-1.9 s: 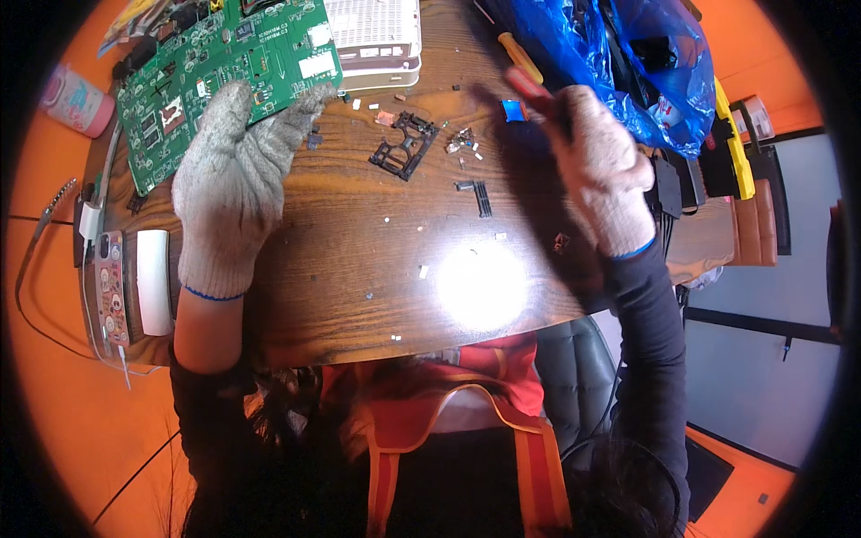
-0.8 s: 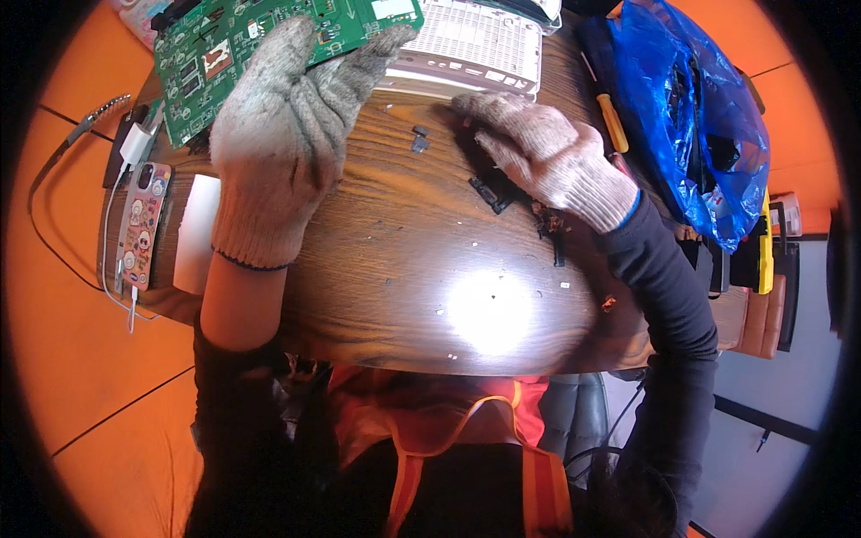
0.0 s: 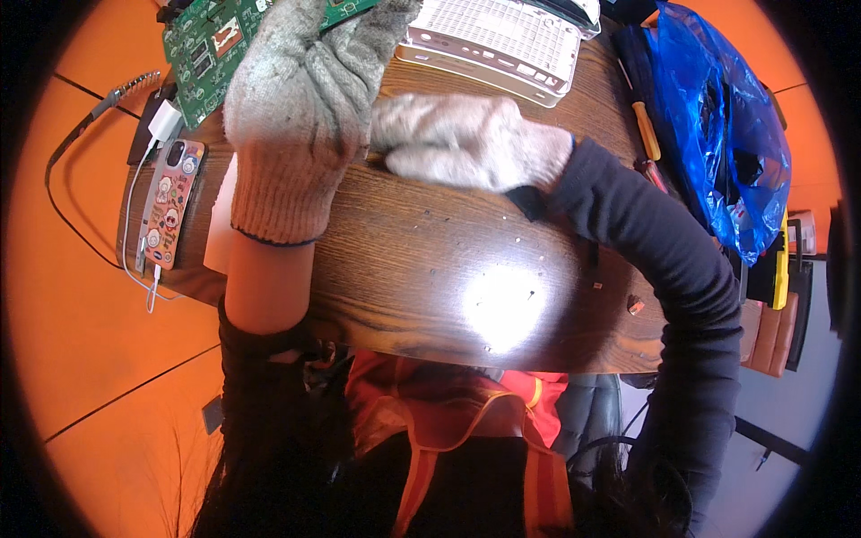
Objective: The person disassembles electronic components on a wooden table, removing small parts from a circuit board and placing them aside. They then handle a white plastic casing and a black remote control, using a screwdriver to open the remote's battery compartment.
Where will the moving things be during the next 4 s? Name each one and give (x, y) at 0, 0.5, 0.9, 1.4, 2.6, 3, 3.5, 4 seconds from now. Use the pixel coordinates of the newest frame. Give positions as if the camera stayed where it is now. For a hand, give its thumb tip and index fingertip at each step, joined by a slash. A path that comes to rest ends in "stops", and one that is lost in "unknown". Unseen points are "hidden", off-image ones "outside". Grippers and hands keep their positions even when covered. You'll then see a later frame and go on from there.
green circuit board: (242, 40) (296, 26) (335, 9) (338, 5) (342, 5) (347, 5) (332, 5) (331, 19)
red-handled screwdriver: (654, 175) (654, 175) (653, 175) (622, 96) stops
blue plastic bag: (720, 128) (720, 128) (720, 128) (720, 128) (718, 145) (718, 164) stops
black plastic frame: (527, 202) (550, 227) (530, 236) stops
small electronic scraps: (546, 228) (507, 234) (568, 245) (568, 245) (568, 245) (568, 245) (563, 230) (564, 228)
left hand: outside outside (311, 19)/outside (313, 26)/outside (334, 25)/(373, 5) (337, 21)/outside (318, 22)/(353, 3) (323, 24)/outside
right hand: (406, 170)/(371, 147) (528, 191)/(488, 170) (686, 214)/(657, 176) (584, 170)/(567, 134) (660, 159)/(654, 138) (662, 217)/(654, 184) (575, 245)/(618, 207) (611, 170)/(601, 126)

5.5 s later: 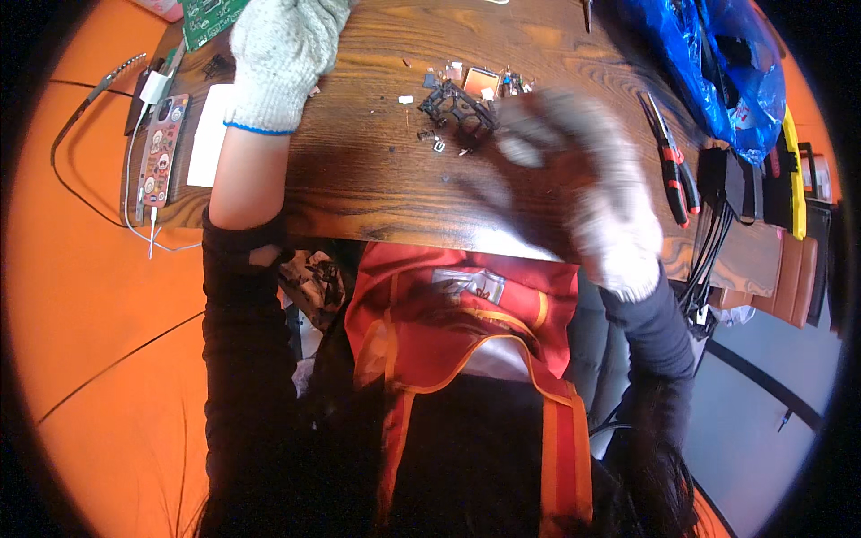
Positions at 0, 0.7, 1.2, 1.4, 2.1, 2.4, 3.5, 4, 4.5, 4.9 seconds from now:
green circuit board: (222, 16) (487, 163) (431, 182) (387, 181) (371, 216) (389, 217) (402, 194) stops
left hand: outside (481, 227)/(519, 221) (446, 288)/(451, 254) (436, 241)/(453, 199) (383, 258)/(384, 228) (409, 289)/(406, 268) (522, 370)/(583, 323) (513, 514)/(627, 517) outside (487, 331)/(506, 311)
right hand: (578, 199)/(542, 96) (649, 154)/(631, 103) (765, 244)/(781, 177) (774, 270)/(794, 207) unknown

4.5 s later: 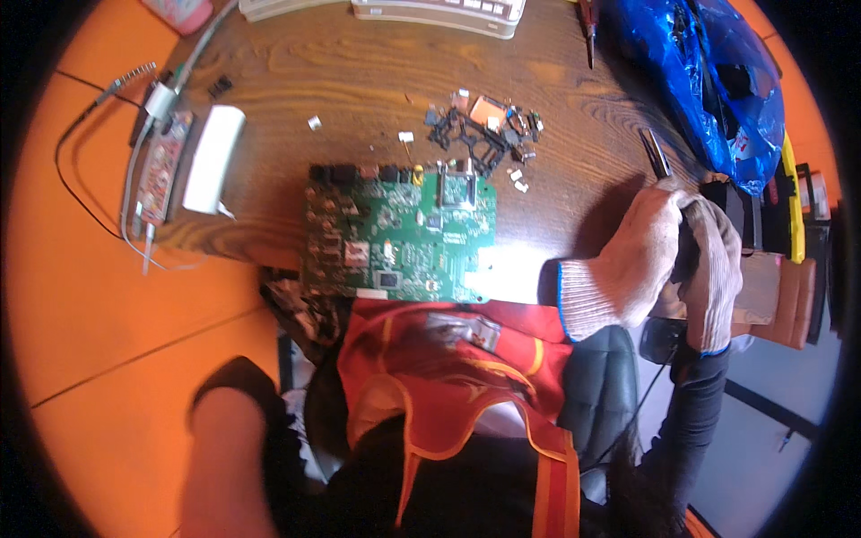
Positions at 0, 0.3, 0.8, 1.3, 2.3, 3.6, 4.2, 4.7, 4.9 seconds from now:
green circuit board: (398, 235) (398, 235) (398, 235) (398, 235) (398, 235) (385, 274) (388, 278) (395, 277) (411, 283)
right hand: (695, 212)/(689, 196) (691, 215)/(704, 176) (591, 305)/(619, 262) (598, 373)/(612, 363) (668, 373)/(663, 422) (538, 189)/(506, 150) (556, 210)/(532, 148) (557, 216)/(545, 154) (550, 248)/(538, 171)

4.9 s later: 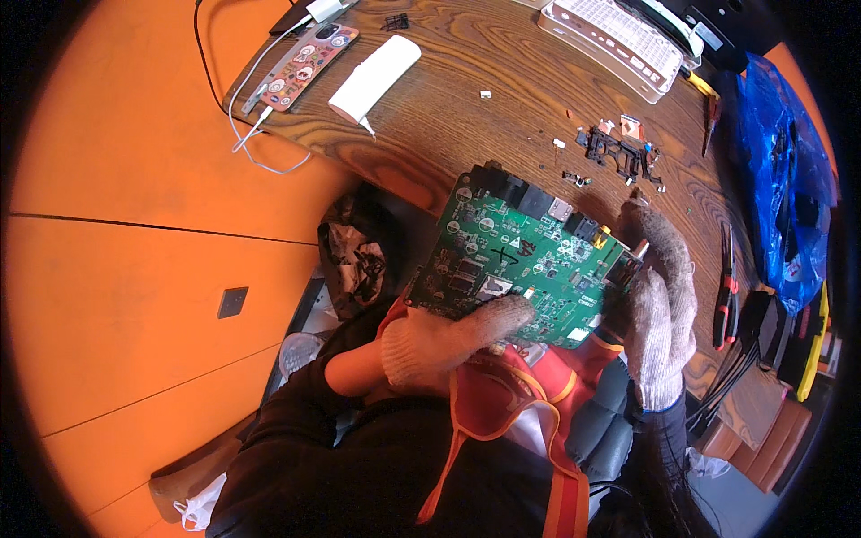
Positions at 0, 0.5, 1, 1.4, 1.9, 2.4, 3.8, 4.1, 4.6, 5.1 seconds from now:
green circuit board: (522, 262) (380, 166) (343, 137) (419, 123) (489, 67) (496, 81) (481, 79) stops
black plastic frame: (615, 152) (615, 152) (615, 152) (615, 152) (615, 152) (615, 152) (598, 190) (592, 179) (584, 169) (567, 183)
small square metal shield: (630, 126) (630, 126) (630, 126) (630, 126) (630, 126) (630, 126) (611, 159) (610, 155) (609, 148) hidden
small electronic scraps: (647, 161) (647, 161) (647, 161) (647, 161) (647, 161) (622, 204) (594, 211) (592, 199) (605, 183) (560, 206)
left hand: (504, 334)/(527, 277) (375, 212)/(359, 167) (354, 186)/(322, 143) (392, 157)/(383, 122) (470, 52)/(488, 62) (480, 133)/(486, 155) (567, 112)/(582, 94) (538, 136)/(549, 103) (479, 160)/(494, 115) (516, 350)/(540, 331)
right hand: (638, 280)/(643, 218) (517, 339)/(528, 258) (469, 184)/(454, 112) (550, 178)/(585, 106) (647, 169)/(631, 129) (605, 250)/(658, 156) (592, 233)/(609, 116) (593, 236)/(615, 114) (673, 205)/(667, 125) (545, 247)/(541, 152)

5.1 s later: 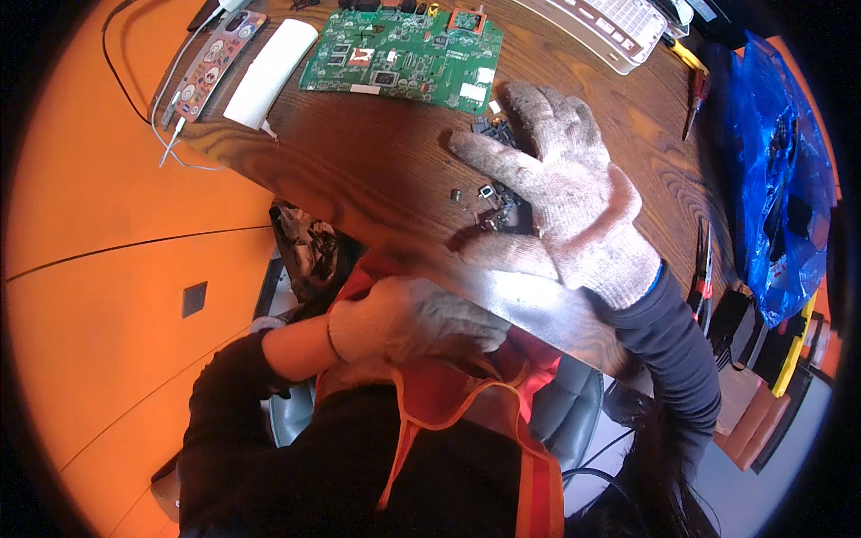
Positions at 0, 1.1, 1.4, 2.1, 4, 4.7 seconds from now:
black plastic frame: (504, 175) (623, 189) (653, 195) hidden hidden hidden
small electronic scraps: (495, 204) (472, 176) stops
left hand: (460, 347)/(488, 323) (450, 264)/(494, 303) (439, 280)/(487, 315) (316, 212)/(317, 231) (265, 235)/(281, 210) (257, 235)/(241, 211)
right hand: (479, 248)/(472, 139) (585, 161)/(597, 137) (691, 144)/(668, 130) (320, 273)/(305, 258) (255, 233)/(266, 162) (322, 141)/(266, 150)

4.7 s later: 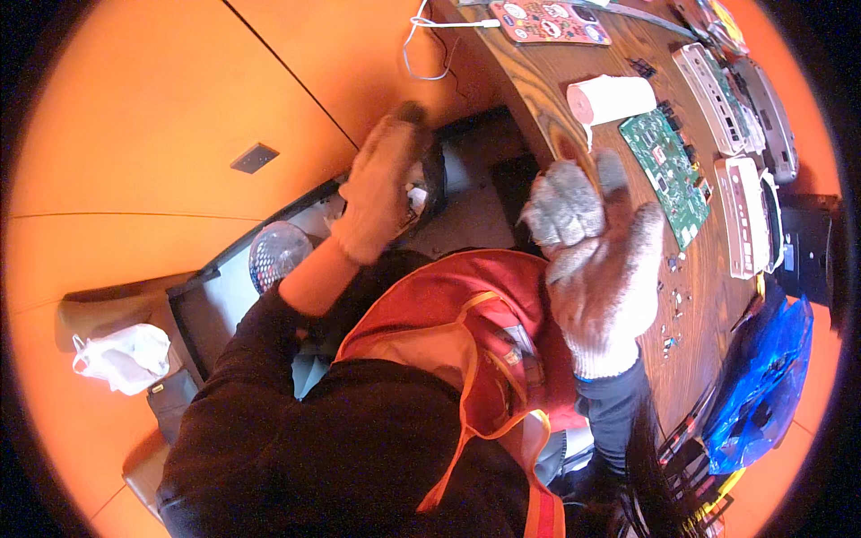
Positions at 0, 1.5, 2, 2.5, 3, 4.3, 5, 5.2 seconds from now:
small electronic scraps: (673, 296) (663, 280) (660, 290) (655, 282) hidden (522, 321) (407, 211) (390, 203)
left hand: (415, 163)/(414, 130) (523, 260)/(537, 268) (545, 280)/(558, 317) (560, 282)/(574, 333) (577, 287)/(587, 331) (559, 317)/(551, 338) (415, 194)/(439, 216) (384, 187)/(390, 188)
right hand: (668, 215)/(596, 153) (680, 312)/(698, 251) (706, 325)/(707, 269) (726, 309)/(703, 238) (576, 343)/(596, 282) (660, 269)/(692, 233) (618, 410)/(665, 357) (626, 400)/(670, 359)

